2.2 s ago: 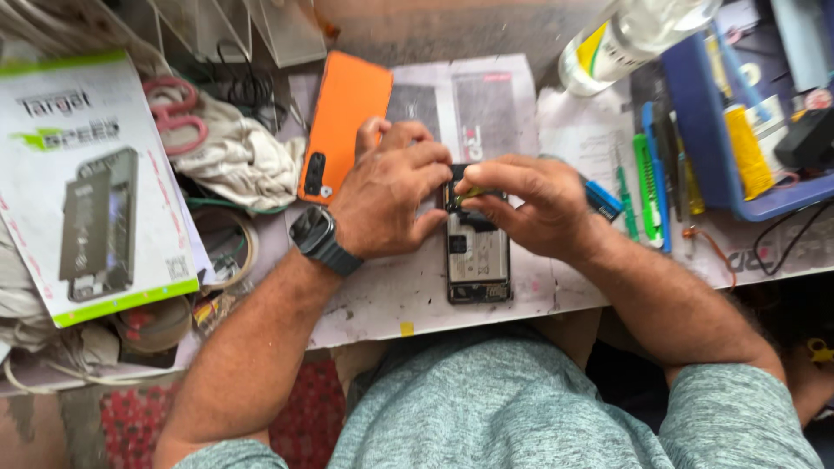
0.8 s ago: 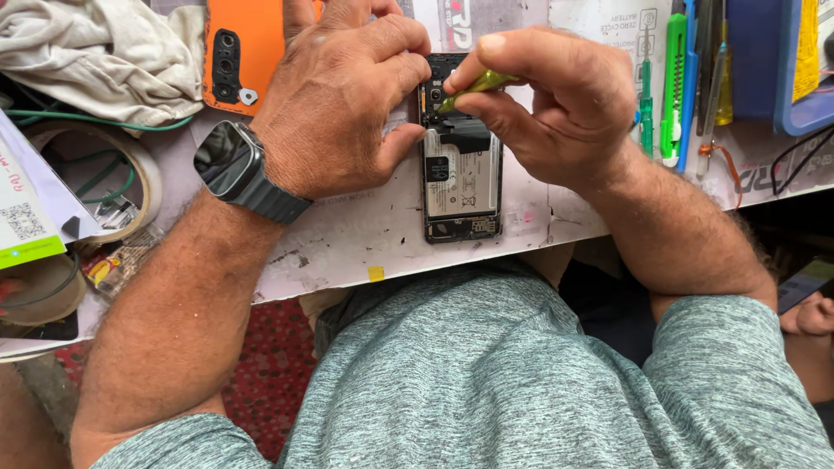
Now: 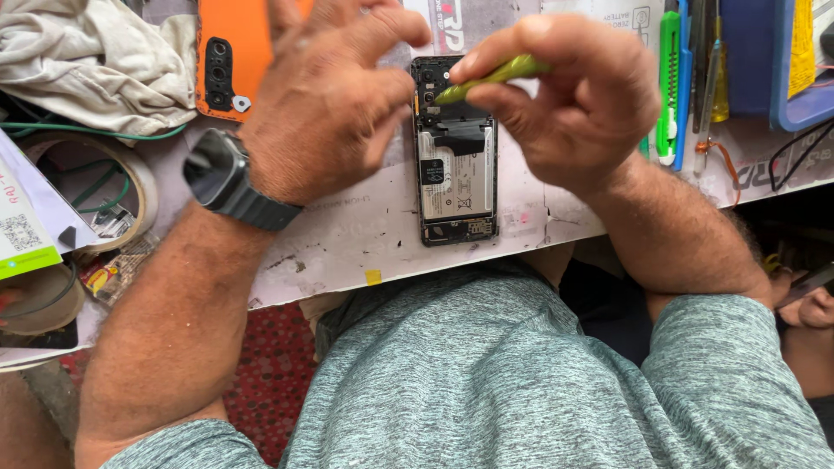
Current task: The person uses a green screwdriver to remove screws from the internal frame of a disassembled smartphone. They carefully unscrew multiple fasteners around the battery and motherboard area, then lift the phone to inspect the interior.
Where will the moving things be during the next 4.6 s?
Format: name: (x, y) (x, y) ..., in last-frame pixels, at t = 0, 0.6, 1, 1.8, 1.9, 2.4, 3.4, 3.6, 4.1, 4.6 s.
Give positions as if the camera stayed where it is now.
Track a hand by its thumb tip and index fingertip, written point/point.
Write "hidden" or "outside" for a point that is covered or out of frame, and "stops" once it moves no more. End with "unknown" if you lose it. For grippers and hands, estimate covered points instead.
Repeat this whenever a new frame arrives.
lime green precision screwdriver: (502, 73) (529, 73) (511, 93) (478, 132) (479, 126) (478, 118) (479, 112) (491, 100) (523, 150) (541, 86)
left hand: (397, 107)/(392, 109) (363, 87)/(360, 81) (369, 94)/(368, 73) (418, 155)/(424, 52) (417, 157)/(424, 55) (418, 158)/(420, 61) (417, 160)/(420, 64) (417, 161)/(420, 66) (416, 167)/(422, 68) (420, 164)/(441, 53)
right hand: (484, 100)/(529, 24) (545, 73)/(586, 95) (523, 107)/(541, 87) (480, 143)/(477, 119) (480, 139)/(479, 115) (480, 134)/(482, 110) (477, 131)/(484, 108) (483, 138)/(485, 102) (521, 168)/(489, 144) (521, 101)/(512, 66)

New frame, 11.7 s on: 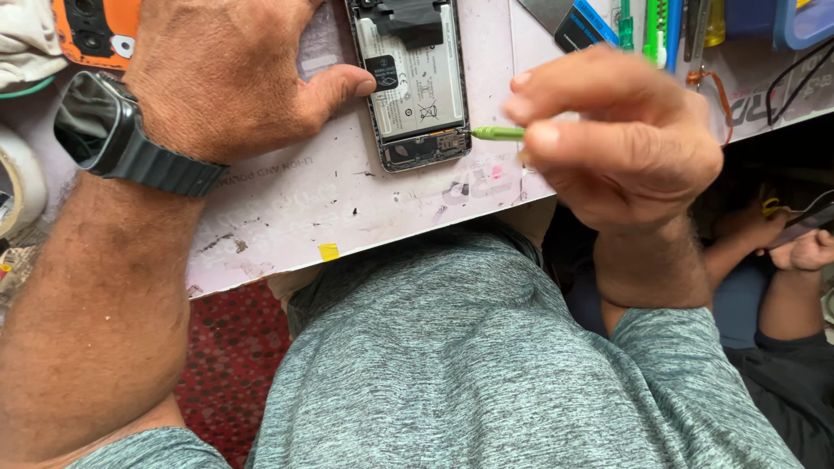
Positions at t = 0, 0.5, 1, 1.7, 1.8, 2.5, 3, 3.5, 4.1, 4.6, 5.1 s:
lime green precision screwdriver: (515, 133) (514, 138) (506, 134) (502, 150) (505, 141) (518, 134) (526, 129) (551, 96) (558, 41) (523, 160) (506, 149)
right hand: (523, 154)/(533, 142) (527, 148)/(537, 136) (514, 157)/(530, 138) (522, 166)/(528, 157) (522, 155)/(525, 147) (508, 149)/(529, 121) (507, 150)/(535, 113) (546, 119)/(590, 53) (550, 70)/outside (513, 174)/(556, 131) (497, 164)/(533, 117)

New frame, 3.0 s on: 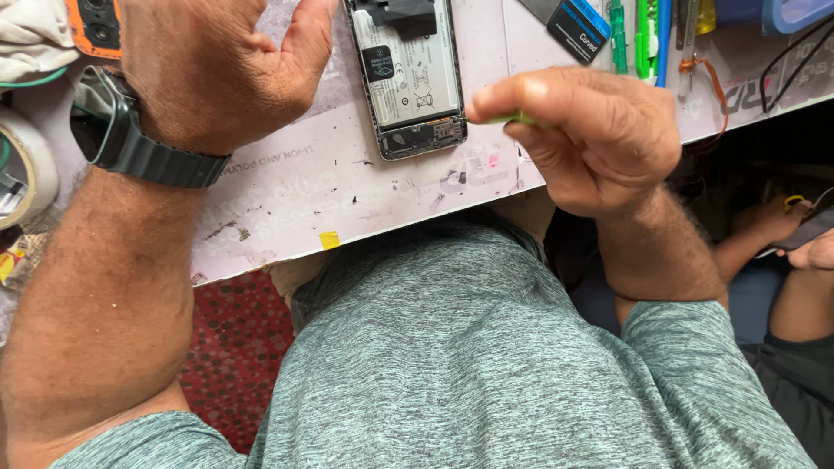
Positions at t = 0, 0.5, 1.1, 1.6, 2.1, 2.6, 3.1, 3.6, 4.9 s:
lime green precision screwdriver: (513, 117) (538, 85) (538, 30) (511, 147) (495, 138) (494, 129) (493, 120) (501, 117) (472, 161)
left hand: (301, 6)/outside (348, 58)/(367, 24) (352, 64)/(329, 58) unknown
right hand: (498, 139)/(520, 100) (535, 108)/(572, 40) (533, 59)/outside (504, 163)/(540, 117) (489, 154)/(518, 105) (469, 171)/(475, 160) (491, 133)/(536, 74) (501, 130)/(551, 68) (461, 199)/(484, 160)

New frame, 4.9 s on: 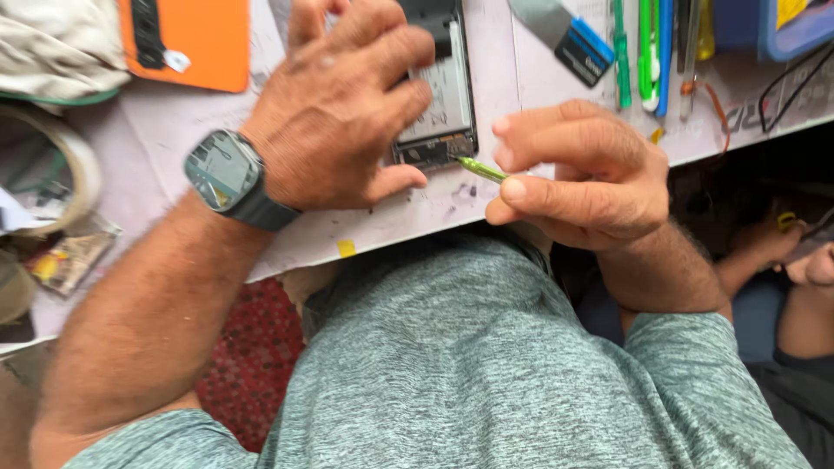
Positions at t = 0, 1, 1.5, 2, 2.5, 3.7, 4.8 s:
lime green precision screwdriver: (495, 176) (486, 146) (477, 143) (489, 136) (489, 135) (484, 132) (491, 141)
left hand: (413, 181)/(409, 100) (346, 51)/(360, 18) (381, 90)/(378, 58) stops
right hand: (483, 212)/(508, 176) (497, 168)/(503, 147) (495, 156)/(495, 139) (503, 147)/(508, 120) (494, 150)/(506, 124) (487, 147)/(501, 116) (484, 152)/(501, 116)

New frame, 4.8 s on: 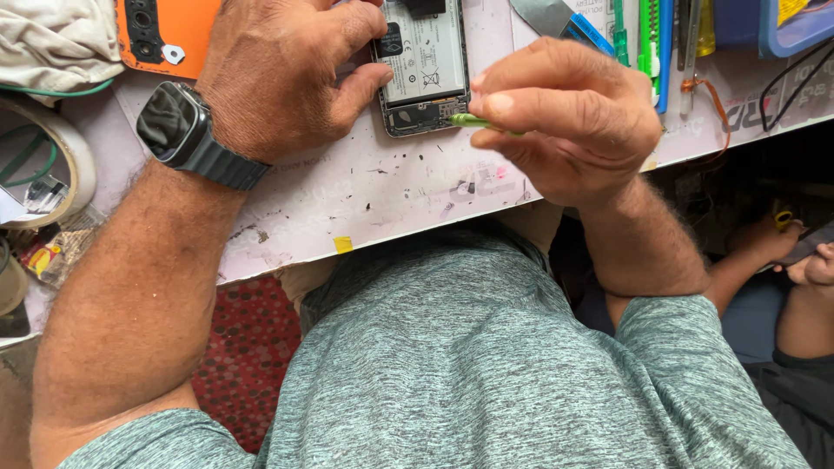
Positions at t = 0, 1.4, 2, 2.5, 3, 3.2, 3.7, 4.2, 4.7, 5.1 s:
lime green precision screwdriver: (485, 122) (493, 100) (495, 102) (506, 103) (506, 72) (549, 61) (465, 120) (438, 96) (415, 107) hidden
left hand: (377, 78)/(368, 45) (372, 83)/(382, 60) (372, 88)/(383, 66) (377, 94)/(387, 67) (393, 95)/(381, 86) (348, 74)/(331, 74) (363, 83)/(373, 53) (375, 93)/(375, 61) (377, 94)/(378, 68) (382, 89)/(376, 71)
right hand: (478, 135)/(495, 96) (496, 113)/(514, 69) (501, 113)/(520, 65) (517, 121)/(540, 65) (513, 89)/(559, 30) (564, 79)/(620, 11) (464, 132)/(476, 83) (438, 108)/(459, 57) (421, 123)/(432, 82) (412, 142)/(398, 121)

